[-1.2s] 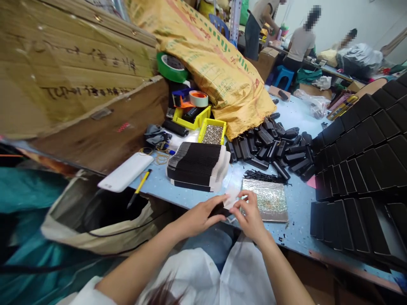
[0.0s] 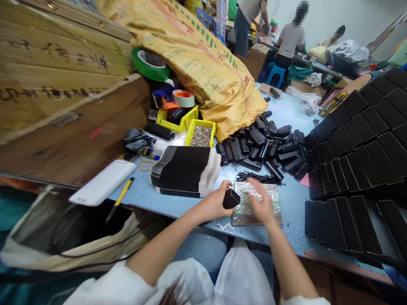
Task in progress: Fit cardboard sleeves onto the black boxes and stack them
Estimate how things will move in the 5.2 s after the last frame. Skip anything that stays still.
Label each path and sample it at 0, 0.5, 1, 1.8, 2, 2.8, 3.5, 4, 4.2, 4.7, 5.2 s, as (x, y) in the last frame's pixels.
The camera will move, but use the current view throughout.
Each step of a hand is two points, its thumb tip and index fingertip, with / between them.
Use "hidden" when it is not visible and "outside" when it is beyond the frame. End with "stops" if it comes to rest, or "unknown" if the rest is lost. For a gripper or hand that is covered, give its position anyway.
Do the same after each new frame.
black cardboard sleeve: (231, 199) (214, 196) (214, 196) (214, 196) (212, 205) (223, 220) (227, 209) (220, 215) (220, 212) (328, 223) hidden
black plastic box: (273, 170) (274, 191) (266, 203) (257, 213) (268, 207) (247, 192) hidden hidden hidden hidden hidden
left hand: (234, 211)/(237, 186) (209, 137)/(206, 138) (236, 197)/(238, 195) (210, 199)/(223, 196) (213, 201)/(227, 205) (225, 222)/(228, 196) (229, 213)/(228, 186) (230, 215)/(232, 192) (231, 214)/(226, 181) (222, 203)/(220, 181) (205, 146)/(205, 142)
right hand: (251, 192)/(249, 180) (285, 196)/(283, 192) (275, 198)/(272, 194) (257, 208)/(259, 210) (261, 199)/(263, 198) (242, 192)/(257, 180) (265, 183)/(267, 175) (235, 196)/(233, 184) (231, 199)/(226, 191) (300, 228)/(322, 203) (292, 164)/(289, 155)

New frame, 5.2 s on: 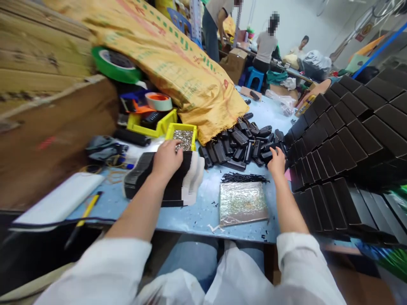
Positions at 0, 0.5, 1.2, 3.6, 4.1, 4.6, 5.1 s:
black plastic box: hidden (257, 192) (261, 203) (277, 200) (272, 205) stops
black cardboard sleeve: hidden hidden hidden (158, 197) (189, 220) (213, 228) (221, 217)
left hand: (184, 151)/(185, 147) (187, 141)/(185, 143) (226, 208)/(227, 206) (162, 204)/(167, 191) (194, 230)/(200, 226) (214, 239)/(220, 220) (228, 228)/(223, 191)
right hand: (272, 162)/(269, 154) (267, 183)/(262, 180) (275, 189)/(267, 189) (268, 191)/(279, 185) (197, 220)/(193, 207) (226, 206)/(220, 197) (230, 221)/(225, 205)

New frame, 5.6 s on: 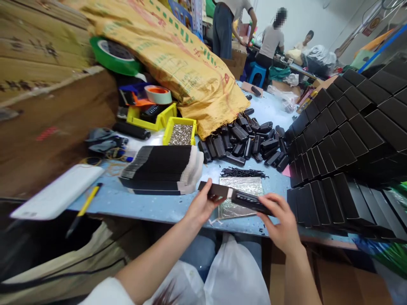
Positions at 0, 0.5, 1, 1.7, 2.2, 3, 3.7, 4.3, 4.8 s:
black cardboard sleeve: (216, 191) (205, 212) (209, 193) (213, 194) (210, 198) (210, 195) outside (402, 213) hidden
left hand: (213, 179)/(214, 183) (210, 218)/(213, 199) (216, 201)/(212, 177) (217, 203)/(216, 182) (217, 207)/(215, 187) (216, 202)/(208, 173) (246, 195)/(245, 181) (359, 250)/(363, 210) (156, 197)/(160, 179)
right hand: (263, 212)/(259, 198) (219, 217)/(208, 199) (246, 162)/(245, 163) (226, 181)/(228, 181) (216, 191)/(212, 182) (213, 196)/(209, 185) outside outside (252, 225)/(247, 217)

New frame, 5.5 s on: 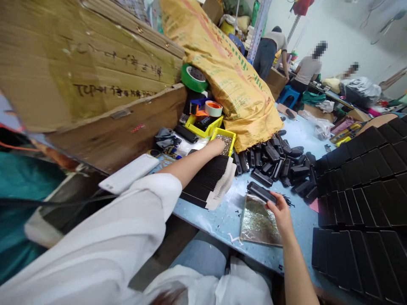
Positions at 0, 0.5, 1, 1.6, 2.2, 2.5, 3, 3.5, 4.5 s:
black plastic box: (262, 193) (271, 220) (284, 218) (276, 218) (301, 230) (303, 232) (303, 232) (303, 232) (292, 233)
black cardboard sleeve: hidden hidden hidden hidden (185, 194) (220, 232) (239, 229) (248, 230) (255, 214)
left hand: (230, 146)/(228, 144) (231, 143)/(232, 143) (257, 219)/(253, 216) (253, 225)/(247, 219) (191, 200)/(194, 191) (229, 227)/(230, 231) (237, 244)/(246, 228) (252, 244)/(254, 201) (243, 210)/(247, 215)
right hand: (269, 202)/(271, 193) (275, 233)/(276, 219) (293, 213)/(290, 210) (286, 214)/(284, 218) (296, 216)/(308, 214) (245, 229)/(244, 215) (258, 227)/(253, 218) (258, 226)/(252, 216) (284, 243)/(289, 225)

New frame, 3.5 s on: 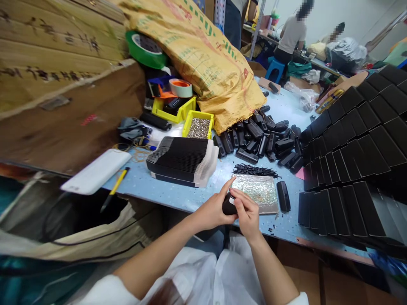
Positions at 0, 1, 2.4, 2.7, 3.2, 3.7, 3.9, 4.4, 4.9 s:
black plastic box: (284, 196) (266, 198) hidden hidden hidden hidden hidden hidden hidden
black cardboard sleeve: (230, 204) (237, 189) (222, 193) (220, 196) (228, 205) outside hidden hidden hidden
left hand: (235, 215)/(235, 177) (224, 187)/(230, 192) (227, 202)/(227, 183) (226, 204)/(223, 180) (230, 203)/(221, 175) (173, 181)/(179, 168) (177, 183)/(180, 166) (185, 191)/(182, 165) (165, 196)/(169, 190)
right hand: (238, 199)/(232, 191) (262, 209)/(262, 191) (233, 182)/(232, 175) (222, 191)/(218, 182) (228, 222)/(245, 189) outside (270, 211)/(269, 197) (188, 182)/(199, 159) (228, 206)/(226, 192)

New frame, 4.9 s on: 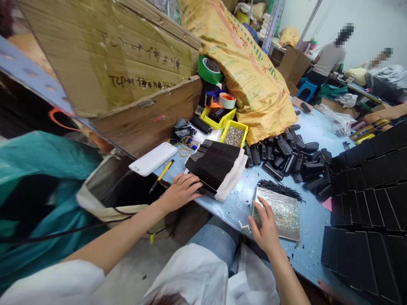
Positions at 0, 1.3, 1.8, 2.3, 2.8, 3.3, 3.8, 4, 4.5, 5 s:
black cardboard sleeve: (202, 186) (240, 220) (240, 219) (262, 150) (270, 162) stops
black plastic box: (273, 170) (273, 170) (273, 170) (276, 171) (283, 219) (304, 226) (294, 216) (294, 218) (300, 218) (299, 220)
left hand: (199, 192)/(202, 188) (244, 231)/(245, 189) (244, 229)/(247, 190) (265, 148)/(257, 136) (235, 191)/(236, 196) (268, 215)/(268, 214) (271, 216)/(259, 208) (272, 218)/(259, 213) (276, 220)/(272, 215) (273, 217)/(273, 219)
right hand: (252, 218)/(253, 203) (247, 221)/(242, 206) (248, 216)/(242, 205) (280, 175)/(282, 170) (293, 225)/(295, 216) (319, 223)/(312, 217) (315, 212)/(306, 210) (313, 214)/(306, 212) (324, 216)/(314, 213) (323, 219)/(313, 216)

